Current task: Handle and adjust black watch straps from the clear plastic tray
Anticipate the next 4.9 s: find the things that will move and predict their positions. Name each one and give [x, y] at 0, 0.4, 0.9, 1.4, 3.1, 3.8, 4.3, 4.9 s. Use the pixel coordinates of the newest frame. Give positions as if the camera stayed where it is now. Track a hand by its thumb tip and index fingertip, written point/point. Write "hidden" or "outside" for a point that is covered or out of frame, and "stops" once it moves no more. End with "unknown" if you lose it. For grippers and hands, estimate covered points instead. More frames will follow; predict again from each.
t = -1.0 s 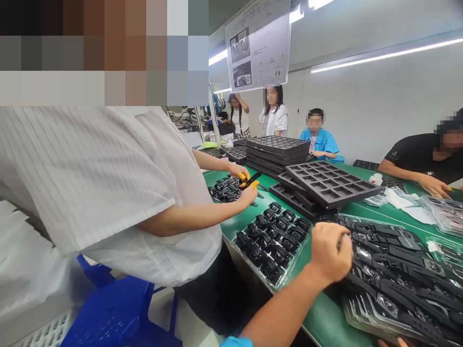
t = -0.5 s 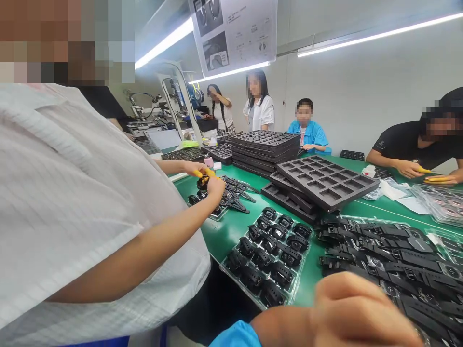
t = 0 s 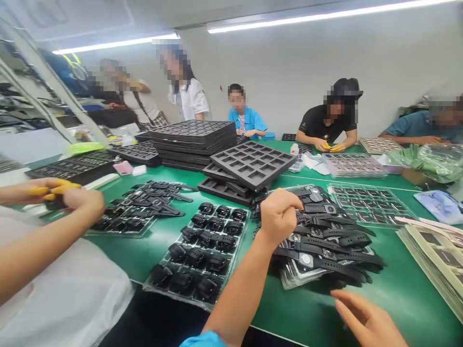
black wristwatch: [307, 260] [303, 258] [317, 221] [307, 194] [317, 216] [316, 213] [314, 216] [329, 232]
left hand: [288, 203]/[303, 214] [285, 188]/[299, 200] [277, 180]/[287, 178] [305, 177]/[308, 179] [320, 195]/[321, 189] [327, 199]/[320, 190] [331, 200]/[323, 193] [342, 221]/[337, 227]
right hand: [337, 299]/[331, 298] [305, 261]/[312, 265] [310, 224]/[314, 220] [311, 198]/[309, 183] [341, 191]/[318, 192] [326, 195]/[323, 196] [324, 191]/[322, 195] [345, 187]/[340, 195]

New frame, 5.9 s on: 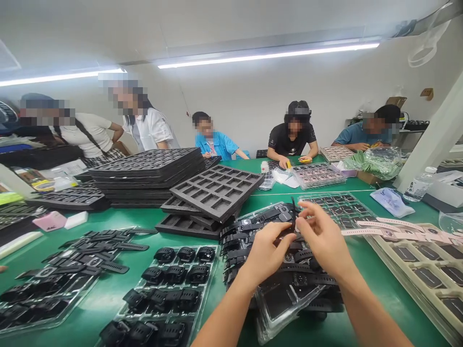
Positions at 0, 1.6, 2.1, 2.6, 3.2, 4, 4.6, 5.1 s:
black wristwatch: [294, 239] [285, 242] [287, 244] [282, 238] [279, 230] [290, 232] [293, 266] [289, 276]
left hand: [295, 236]/[297, 228] [285, 232]/[287, 232] [287, 241]/[291, 230] [282, 231]/[285, 225] [280, 228]/[280, 229] [286, 236]/[289, 222] [286, 278]/[285, 261] [285, 278]/[285, 264]
right hand: [295, 218]/[297, 206] [286, 243]/[285, 217] unknown

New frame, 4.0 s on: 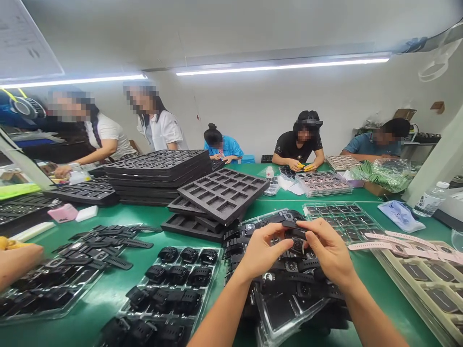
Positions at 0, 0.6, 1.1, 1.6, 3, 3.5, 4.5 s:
black wristwatch: [295, 239] [297, 274] [293, 284] [294, 285] [298, 278] [306, 271] [301, 281]
left hand: [292, 242]/[294, 229] [290, 286]/[289, 269] [288, 287]/[288, 272] [289, 285]/[290, 273] [293, 278]/[294, 269] [301, 271]/[300, 261] [298, 285]/[300, 274]
right hand: [304, 232]/[298, 222] [307, 271]/[301, 264] [305, 277]/[295, 277] [303, 278]/[293, 277] [306, 273]/[300, 273] [313, 267]/[307, 266] [307, 277]/[301, 275]

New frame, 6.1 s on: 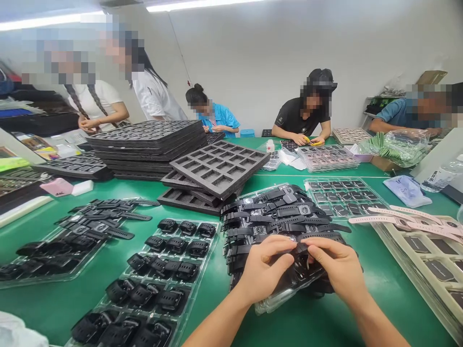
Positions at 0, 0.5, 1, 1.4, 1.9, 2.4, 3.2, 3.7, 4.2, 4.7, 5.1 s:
black wristwatch: [302, 255] [303, 263] [302, 266] [284, 263] [285, 275] [281, 272] [269, 273] stops
black wristwatch: hidden hidden hidden hidden hidden hidden [297, 264] [293, 231] [282, 242] [263, 227] [297, 237]
left hand: [293, 257]/[299, 249] [295, 263]/[299, 262] [299, 274]/[299, 275] [268, 260]/[270, 254] [287, 306]/[282, 289] [280, 298]/[284, 296] [248, 306]/[253, 291] [277, 238]/[285, 228] [243, 200]/[244, 200] [244, 206]/[244, 204] [278, 242]/[296, 229]

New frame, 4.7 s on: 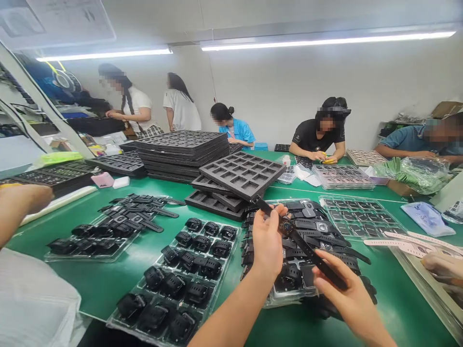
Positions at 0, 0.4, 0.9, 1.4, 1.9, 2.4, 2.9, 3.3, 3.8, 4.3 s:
black wristwatch: [291, 231] [322, 244] [333, 252] [321, 259] [317, 255] [318, 258] [327, 260] [328, 263] [327, 278] [340, 282]
left hand: [277, 210]/[275, 209] [303, 247]/[321, 237] [324, 256]/[328, 244] [307, 218]/[311, 217] [286, 221]/[290, 218] [285, 224]/[291, 219] [331, 262]/[333, 249] [337, 270]/[341, 253] [335, 267]/[333, 271] [346, 280]/[340, 274]
right hand: [319, 270]/[315, 253] [330, 236]/[322, 226] [337, 242]/[336, 238] [357, 240]/[343, 225] [366, 241]/[368, 237] [367, 241]/[368, 248] [343, 244]/[337, 249] [342, 247]/[336, 244] [331, 258]/[319, 254] [327, 234]/[330, 249]

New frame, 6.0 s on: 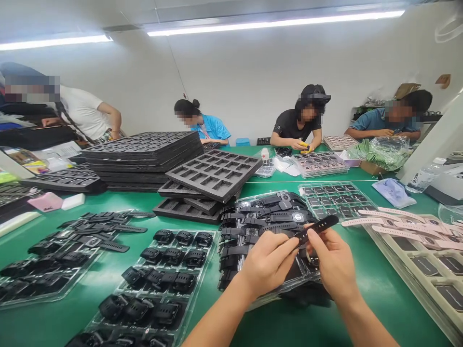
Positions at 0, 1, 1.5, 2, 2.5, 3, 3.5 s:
black wristwatch: [306, 243] [308, 247] [308, 246] [310, 246] [305, 244] [305, 242] [285, 246]
left hand: [293, 251]/[302, 243] [297, 250]/[303, 246] [295, 253]/[304, 244] [297, 256]/[308, 247] [296, 253]/[300, 240] [293, 251]/[300, 247] [286, 238]/[285, 226]
right hand: [308, 230]/[304, 230] [312, 233]/[308, 234] [314, 232]/[303, 233] [312, 236]/[305, 233] [311, 234]/[304, 232] [307, 236]/[298, 232] [293, 254]/[288, 228]

